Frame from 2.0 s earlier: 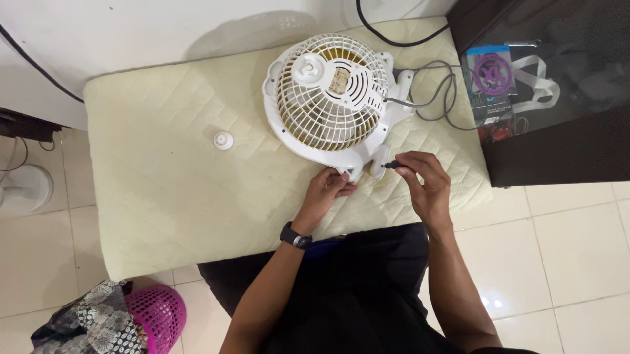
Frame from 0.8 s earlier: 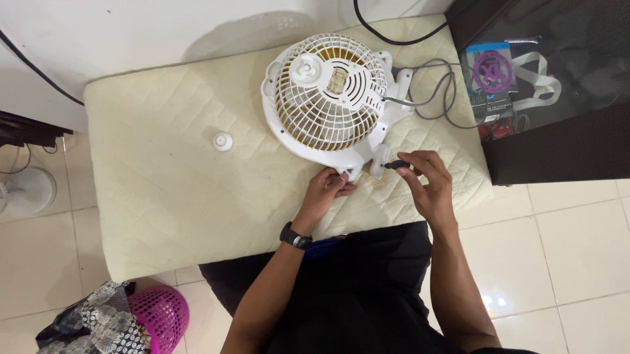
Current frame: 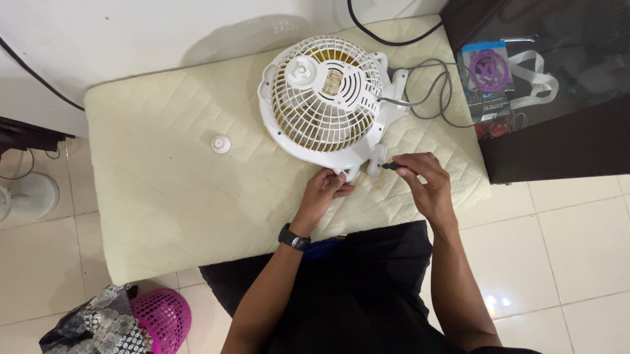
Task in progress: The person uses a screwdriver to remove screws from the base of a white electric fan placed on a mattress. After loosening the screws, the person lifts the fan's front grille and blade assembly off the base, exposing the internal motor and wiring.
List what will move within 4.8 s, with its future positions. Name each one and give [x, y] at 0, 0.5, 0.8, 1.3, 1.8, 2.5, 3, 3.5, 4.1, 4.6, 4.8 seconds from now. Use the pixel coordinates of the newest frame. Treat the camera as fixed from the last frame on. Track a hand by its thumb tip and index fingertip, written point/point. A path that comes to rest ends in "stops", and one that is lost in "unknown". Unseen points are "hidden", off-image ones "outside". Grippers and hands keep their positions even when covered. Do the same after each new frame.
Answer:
black screwdriver: [391, 166] [395, 165] [397, 164] [409, 162] [397, 168] [366, 158] [364, 158] stops
left hand: [342, 175]/[345, 175] [342, 176]/[346, 175] [302, 162]/[305, 156] [281, 135]/[282, 128] [324, 156]/[315, 150] [332, 167]/[332, 159] [333, 169]/[333, 158] [333, 169]/[333, 159] [333, 169]/[332, 158] [330, 170]/[334, 163] [309, 182]/[319, 179]
right hand: [397, 170]/[396, 156] [391, 172]/[402, 158] [389, 173]/[393, 158] [400, 166]/[409, 154] [403, 164]/[415, 147] [369, 161]/[375, 144] [366, 162]/[368, 147] [366, 159]/[364, 146] [360, 161]/[365, 150] [366, 158]/[369, 147] [363, 159]/[372, 150]

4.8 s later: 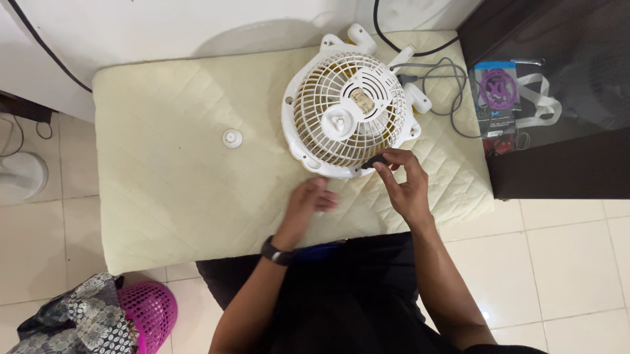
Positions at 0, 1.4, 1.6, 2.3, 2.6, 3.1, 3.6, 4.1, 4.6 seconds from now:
white electric fan: [348, 111] [345, 100] [348, 99] stops
black screwdriver: [374, 161] [418, 159] [415, 157] [384, 154] [380, 153] [375, 151] [338, 192] [351, 192] [383, 151]
left hand: [318, 183]/[325, 181] [332, 159]/[330, 145] [337, 157]/[332, 142] stops
right hand: [376, 164]/[386, 156] [428, 161]/[430, 152] [425, 160]/[427, 149] [394, 157]/[392, 146] [394, 154]/[390, 138] [388, 153]/[383, 138] [379, 175]/[367, 160] [347, 201]/[348, 189] [386, 155]/[391, 141]

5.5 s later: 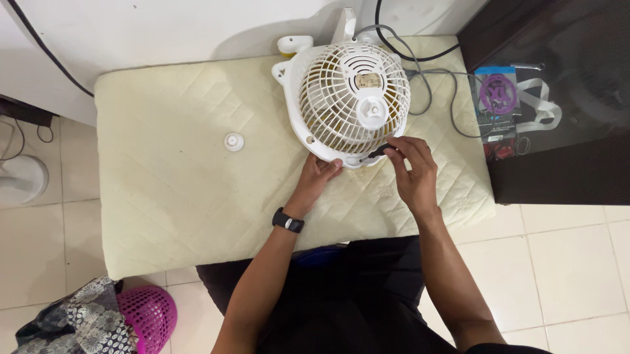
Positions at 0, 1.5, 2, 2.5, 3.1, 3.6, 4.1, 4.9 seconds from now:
left hand: [339, 162]/[331, 143] [338, 162]/[331, 144] [338, 162]/[331, 144] [337, 162]/[329, 144] [336, 161]/[329, 145] [336, 162]/[329, 143] [337, 161]/[328, 143] [334, 154]/[318, 137]
right hand: [387, 150]/[390, 138] [386, 150]/[388, 131] [379, 156]/[385, 140] [380, 158]/[383, 139] [382, 152]/[383, 139] [388, 149]/[386, 136] [380, 157]/[385, 138] [381, 162]/[381, 138]

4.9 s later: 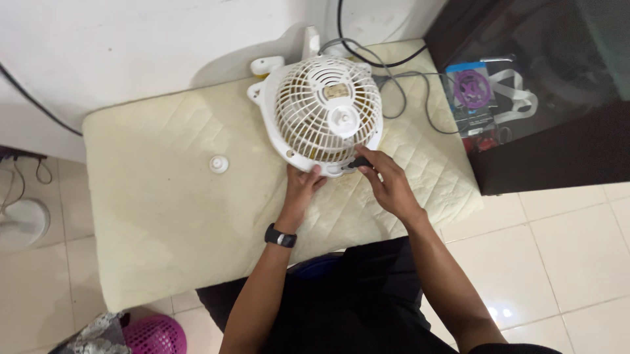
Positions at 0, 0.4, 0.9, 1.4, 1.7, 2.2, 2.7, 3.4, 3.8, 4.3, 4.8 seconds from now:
white electric fan: [324, 111] [343, 113] [382, 108] [392, 103] [390, 105] [388, 105] [389, 105] [380, 104] [349, 120] [299, 141] [281, 125]
black screwdriver: [358, 162] [377, 162] [418, 159] [424, 154] [421, 153] [420, 157] [420, 157] [428, 161] [419, 162] [382, 157] [374, 159]
left hand: [317, 166]/[301, 150] [329, 166]/[315, 146] [369, 165]/[344, 144] [377, 158]/[350, 137] [377, 159]/[352, 139] [376, 160]/[350, 139] [379, 160]/[354, 140] [324, 110]/[332, 114] [304, 153]/[308, 150] [283, 191]/[278, 181] [300, 172]/[278, 167]
right hand: [360, 168]/[357, 146] [381, 165]/[383, 142] [428, 161]/[428, 142] [432, 158]/[434, 139] [430, 159]/[432, 140] [421, 162]/[429, 147] [419, 161]/[424, 145] [435, 164]/[439, 146] [427, 162]/[429, 145] [383, 158]/[385, 143] [381, 163]/[382, 147]

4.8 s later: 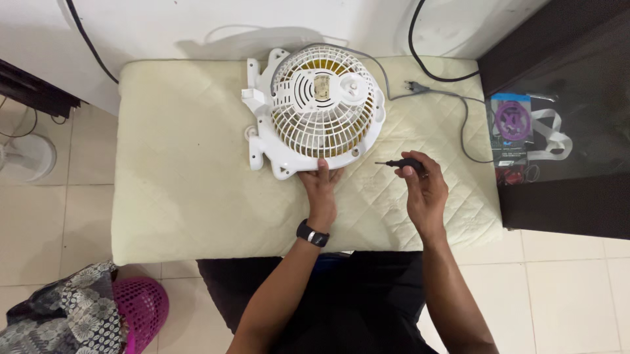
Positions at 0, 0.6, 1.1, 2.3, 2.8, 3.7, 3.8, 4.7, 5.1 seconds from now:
black screwdriver: [402, 163] [380, 152] [377, 151] [371, 150] [372, 151] [367, 153] stops
small round white cap: [249, 133] [249, 133] [249, 133] [249, 133] [249, 133] [249, 133] [249, 133] [250, 127] [219, 162]
left hand: [323, 162]/[300, 153] [325, 167]/[304, 154] [327, 168]/[307, 154] [327, 167]/[307, 155] [316, 164]/[315, 155] [318, 169]/[321, 163] [321, 187]/[324, 181] [250, 140]/[248, 119] [237, 177]/[223, 158]
right hand: [407, 168]/[412, 153] [383, 156]/[384, 139] [381, 156]/[380, 139] [376, 153]/[376, 138] [371, 153]/[380, 137] [371, 154]/[370, 140] [373, 154]/[372, 140] [366, 165]/[363, 152] [374, 163]/[371, 146]

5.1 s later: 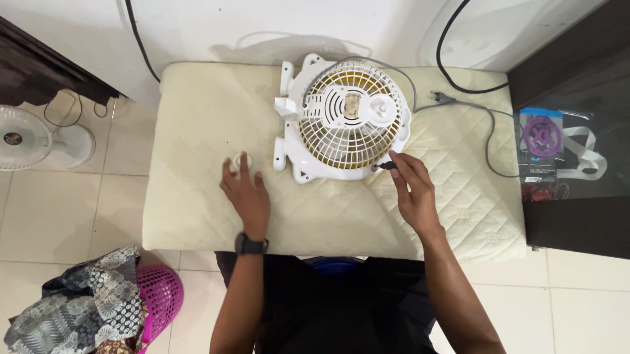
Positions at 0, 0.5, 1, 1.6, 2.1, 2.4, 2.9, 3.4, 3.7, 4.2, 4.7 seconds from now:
black screwdriver: [388, 165] [388, 164] [394, 156] [384, 165] [387, 158] [386, 157] [386, 160] [391, 158] [392, 159] [395, 161] [415, 167]
left hand: [257, 177]/[245, 158] [335, 182]/[329, 178] [339, 168]/[324, 158] [341, 173]/[333, 158] [341, 174]/[332, 158] [340, 173]/[329, 157] [341, 174]/[329, 158] [342, 174]/[333, 159] [342, 173]/[330, 158] [284, 166]/[276, 155] [309, 182]/[284, 156]
right hand: [393, 171]/[391, 154] [396, 168]/[393, 154] [404, 160]/[402, 145] [384, 172]/[383, 152] [395, 161]/[390, 140] [395, 161]/[388, 140] [390, 165]/[387, 149] [398, 161]/[395, 141] [396, 160]/[397, 145] [394, 164]/[395, 147] [419, 170]/[426, 154]

